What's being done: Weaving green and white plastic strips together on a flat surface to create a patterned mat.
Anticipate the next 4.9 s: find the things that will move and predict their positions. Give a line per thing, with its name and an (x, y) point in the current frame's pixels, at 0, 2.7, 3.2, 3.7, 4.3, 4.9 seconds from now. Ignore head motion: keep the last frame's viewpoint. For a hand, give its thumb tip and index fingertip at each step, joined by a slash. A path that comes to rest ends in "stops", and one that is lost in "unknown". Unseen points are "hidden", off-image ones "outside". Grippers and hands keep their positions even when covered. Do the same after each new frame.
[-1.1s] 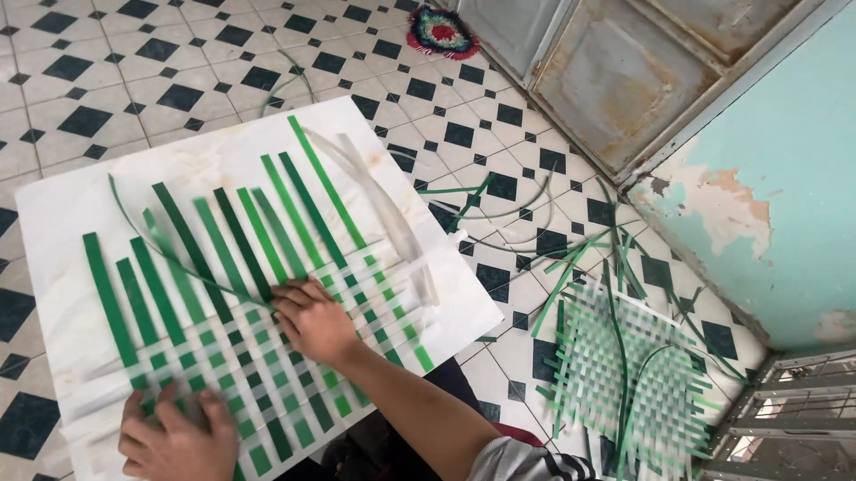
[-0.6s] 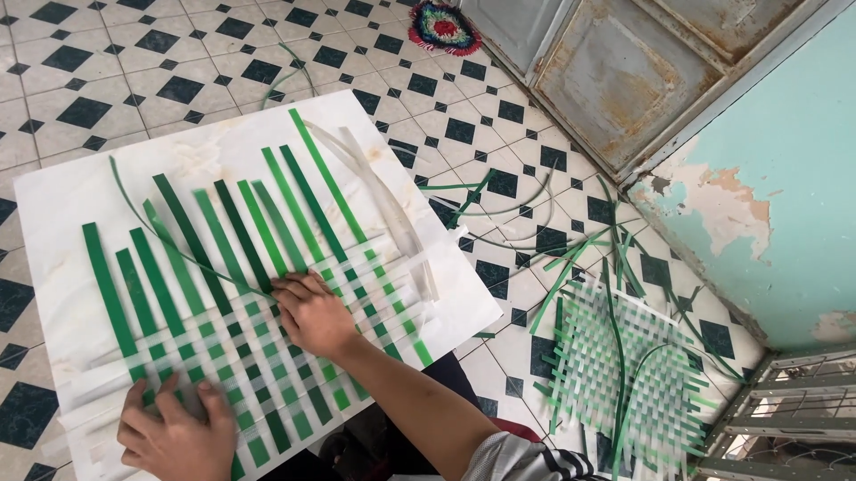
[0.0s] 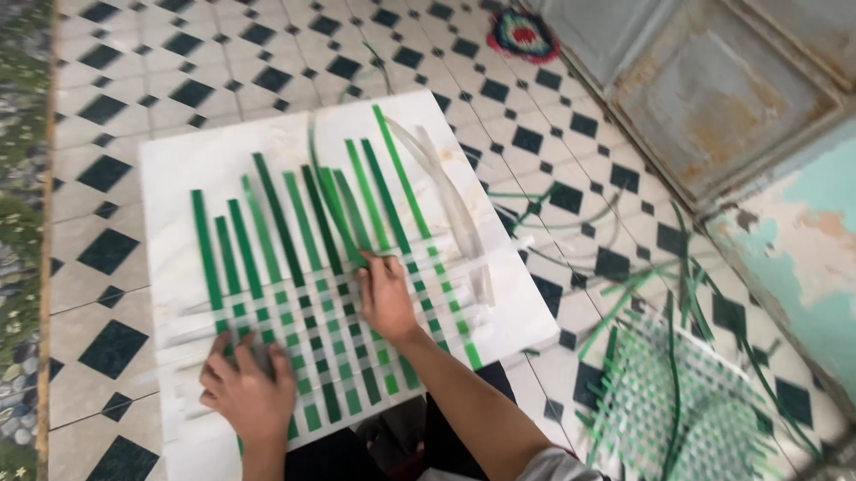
long green plastic strip: (326, 203) (459, 183) (453, 202) (440, 237) (406, 283) (436, 234)
right hand: (364, 271)/(362, 253) (466, 275)/(452, 289) (464, 279)/(453, 297) (459, 313)/(448, 349) (445, 351)/(447, 394) (453, 329)/(452, 366)

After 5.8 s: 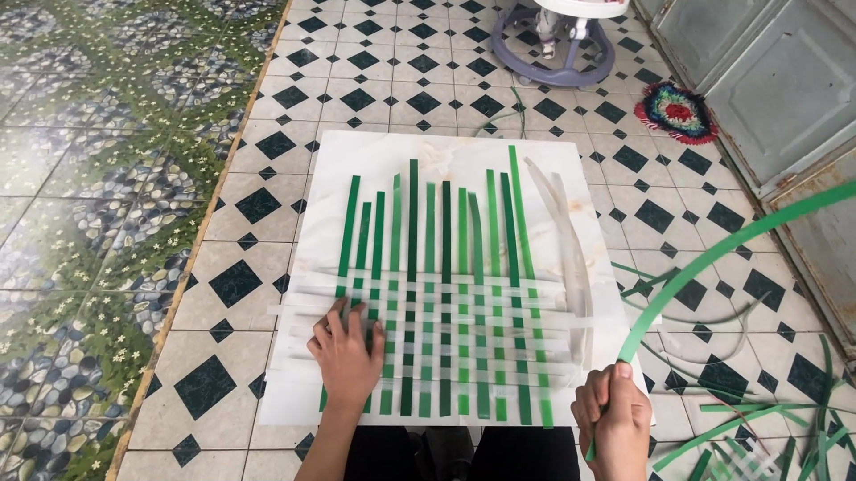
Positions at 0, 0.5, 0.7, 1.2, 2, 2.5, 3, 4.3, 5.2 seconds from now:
long green plastic strip: (682, 277) (575, 239) (547, 211) (526, 236) (499, 255) (400, 249) (390, 270) (385, 279) (385, 276)
left hand: (376, 325)/(362, 314) (376, 325)/(359, 302) (375, 325)/(357, 303) (378, 323)/(360, 310) (298, 375)/(309, 363) (334, 323)/(323, 286) (334, 330)/(316, 299) (327, 346)/(328, 307) (342, 335)/(351, 293)
right hand: (623, 364)/(603, 404) (554, 333)/(528, 360) (513, 310)/(503, 338) (500, 322)/(493, 337) (508, 329)/(507, 340) (406, 296)/(416, 303) (405, 317)/(415, 326) stops

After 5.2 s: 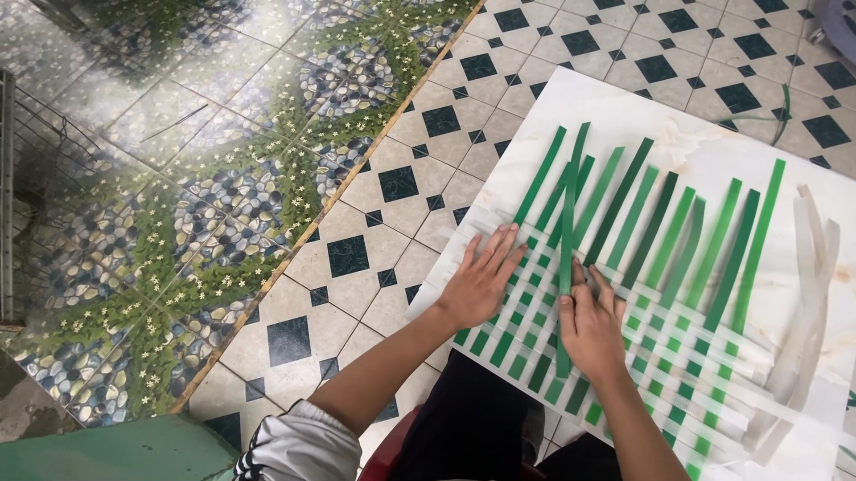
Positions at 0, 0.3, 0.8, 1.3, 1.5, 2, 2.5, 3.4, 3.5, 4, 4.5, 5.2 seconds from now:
long green plastic strip: (567, 244) (567, 246) (567, 246) (567, 244) (567, 244) (565, 245) (592, 247) (571, 391) (560, 395) (618, 382) outside (814, 376)
left hand: (500, 279)/(528, 246) (500, 283)/(515, 241) (504, 267)/(522, 211) (486, 275)/(523, 213) (488, 275)/(527, 216) (494, 277)/(532, 225) (490, 275)/(528, 215) (623, 429)/(653, 363) (616, 417)/(646, 358) (641, 382)/(647, 344) (649, 421)/(662, 354) (644, 415)/(658, 356)
right hand: (562, 295)/(569, 305) (562, 296)/(568, 306) (562, 295)/(568, 305) (563, 294)/(567, 304) (562, 293)/(566, 302) (561, 293)/(567, 302) (589, 289)/(585, 298) outside outside outside (788, 432)/(741, 407) (781, 409)/(735, 395)

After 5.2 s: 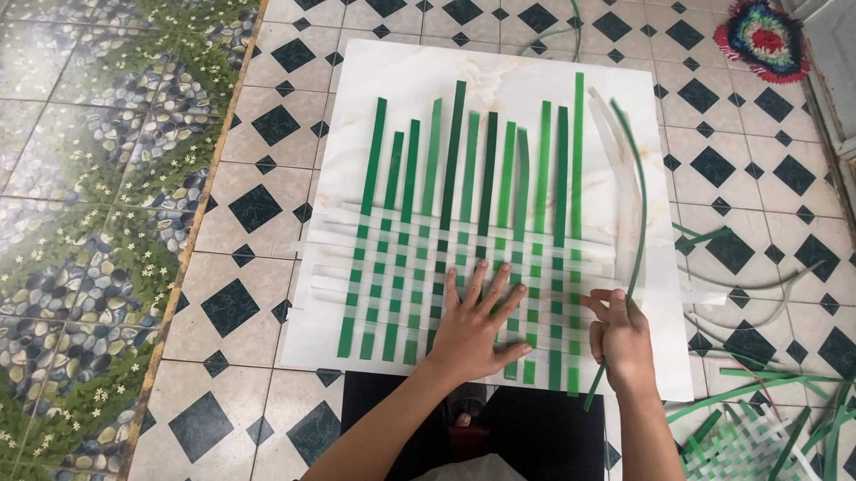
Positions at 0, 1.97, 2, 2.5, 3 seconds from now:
long green plastic strip: (638, 254) (478, 416) (473, 415) (442, 437) (439, 475)
left hand: (531, 348)/(526, 289) (454, 405)/(470, 427) (449, 403)/(466, 426) unknown

